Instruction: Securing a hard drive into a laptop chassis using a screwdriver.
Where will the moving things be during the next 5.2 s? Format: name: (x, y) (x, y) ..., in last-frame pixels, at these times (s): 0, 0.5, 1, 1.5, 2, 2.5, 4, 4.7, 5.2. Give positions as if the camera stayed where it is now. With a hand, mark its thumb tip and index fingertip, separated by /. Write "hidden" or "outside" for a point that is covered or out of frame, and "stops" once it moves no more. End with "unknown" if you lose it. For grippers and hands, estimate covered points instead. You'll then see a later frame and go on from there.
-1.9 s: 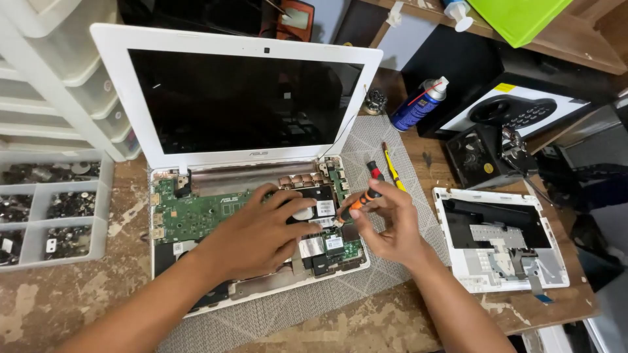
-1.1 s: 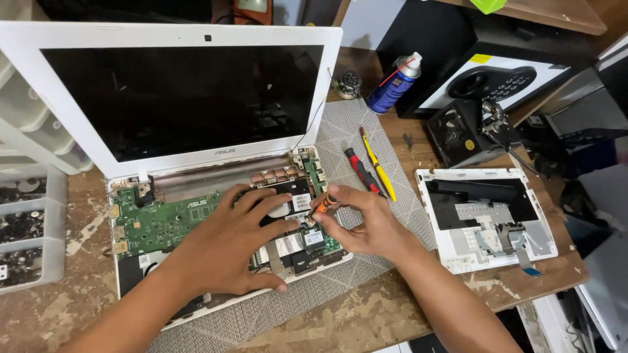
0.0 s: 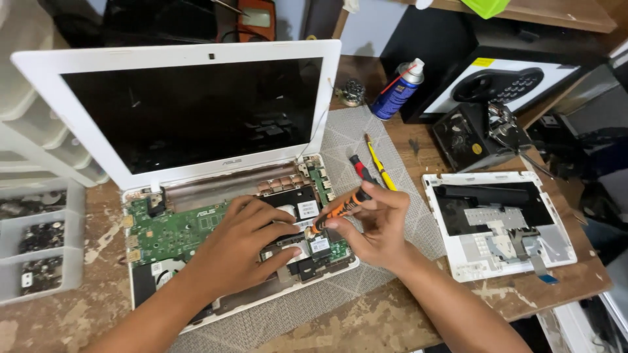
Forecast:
orange and black screwdriver: (339, 210) (340, 215) (340, 218) (342, 215) (349, 216) (358, 198) (328, 207) (329, 210) (327, 216)
left hand: (298, 256)/(301, 233) (295, 249)/(293, 243) (294, 248)/(292, 242) (292, 243)/(295, 239) (295, 245)/(296, 232) (296, 305)/(309, 229) (294, 297)/(306, 238) stops
right hand: (328, 222)/(365, 189) (329, 228)/(369, 202) (330, 230)/(374, 206) (338, 224)/(378, 204) (333, 226)/(388, 203) (348, 199)/(380, 179) (323, 216)/(338, 192) (317, 222)/(342, 207) (321, 234)/(330, 204)

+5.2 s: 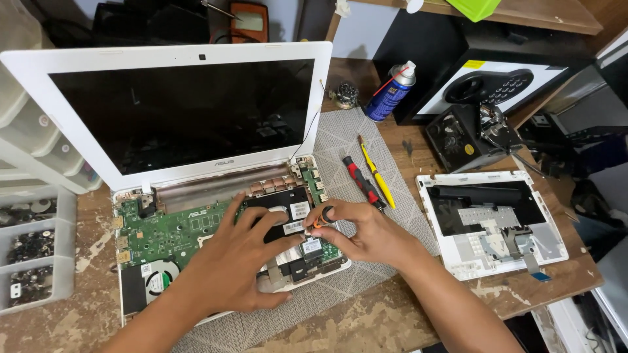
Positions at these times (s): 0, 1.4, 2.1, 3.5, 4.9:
orange and black screwdriver: (321, 218) (328, 210) (330, 208) (352, 179) (323, 187)
opened white ASUS laptop: (216, 176) (216, 176) (216, 176) (216, 176) (219, 195)
left hand: (290, 300)/(301, 241) (297, 306)/(298, 239) (293, 258)/(294, 244) (290, 261)/(286, 217) (294, 272)/(291, 221)
right hand: (316, 236)/(323, 206) (318, 225)/(342, 205) (323, 219)/(361, 190) (340, 190)/(380, 162) (317, 197)/(338, 170)

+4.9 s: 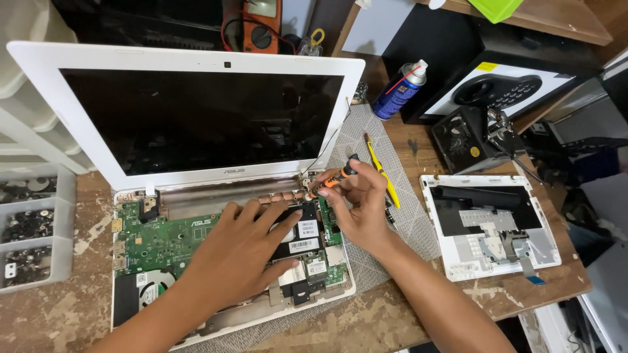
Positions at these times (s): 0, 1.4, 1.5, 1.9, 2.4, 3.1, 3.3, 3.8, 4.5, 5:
orange and black screwdriver: (333, 180) (322, 187) stops
right hand: (325, 191)/(349, 164) (313, 201)/(334, 177) (313, 196)/(336, 176) (313, 200)/(335, 176) (314, 201)/(335, 175) (307, 201)/(333, 177) (306, 199)/(333, 175) (303, 201)/(335, 173) stops

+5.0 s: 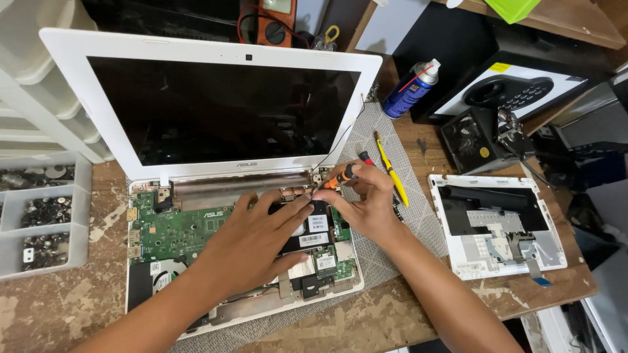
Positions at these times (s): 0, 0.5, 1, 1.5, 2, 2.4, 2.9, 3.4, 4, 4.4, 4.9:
right hand: (318, 198)/(354, 170) (326, 196)/(355, 171) (320, 195)/(346, 175) (319, 192)/(350, 166) (323, 191)/(342, 174) (320, 192)/(341, 175) (315, 199)/(344, 175) (312, 194)/(349, 177) (326, 198)/(347, 181) (331, 190)/(355, 173) (317, 196)/(355, 178)

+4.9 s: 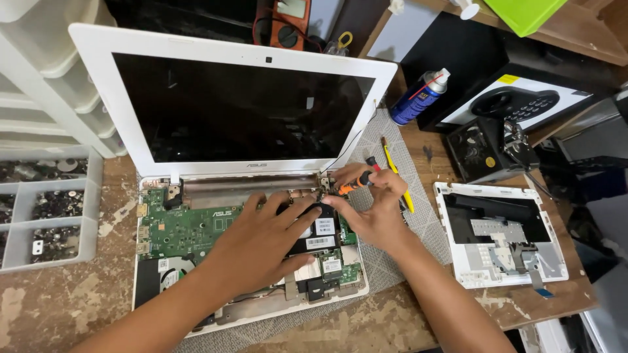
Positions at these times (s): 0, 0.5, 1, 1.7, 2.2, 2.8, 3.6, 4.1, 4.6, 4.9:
orange and black screwdriver: (351, 184) (348, 180) (345, 182) (347, 179) (345, 180) (342, 177) (336, 186) (343, 179) stops
right hand: (327, 199)/(368, 183) (331, 194)/(361, 176) (325, 203)/(360, 178) (327, 194)/(360, 173) (324, 199)/(353, 173) (320, 199)/(354, 166) (323, 202)/(344, 177) (326, 193)/(356, 170) (324, 192)/(351, 173) (320, 198)/(352, 175)

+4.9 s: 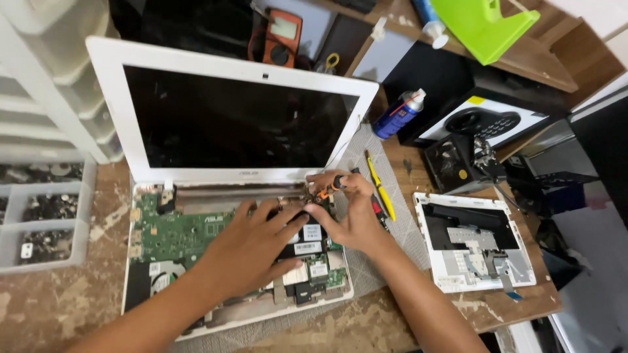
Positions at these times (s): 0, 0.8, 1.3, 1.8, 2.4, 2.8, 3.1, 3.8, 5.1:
right hand: (308, 205)/(338, 183) (318, 200)/(351, 181) (316, 201)/(346, 184) (310, 201)/(337, 180) (311, 203)/(345, 182) (307, 202)/(342, 178) (312, 202)/(343, 183) (314, 204)/(341, 178) (316, 205)/(351, 176)

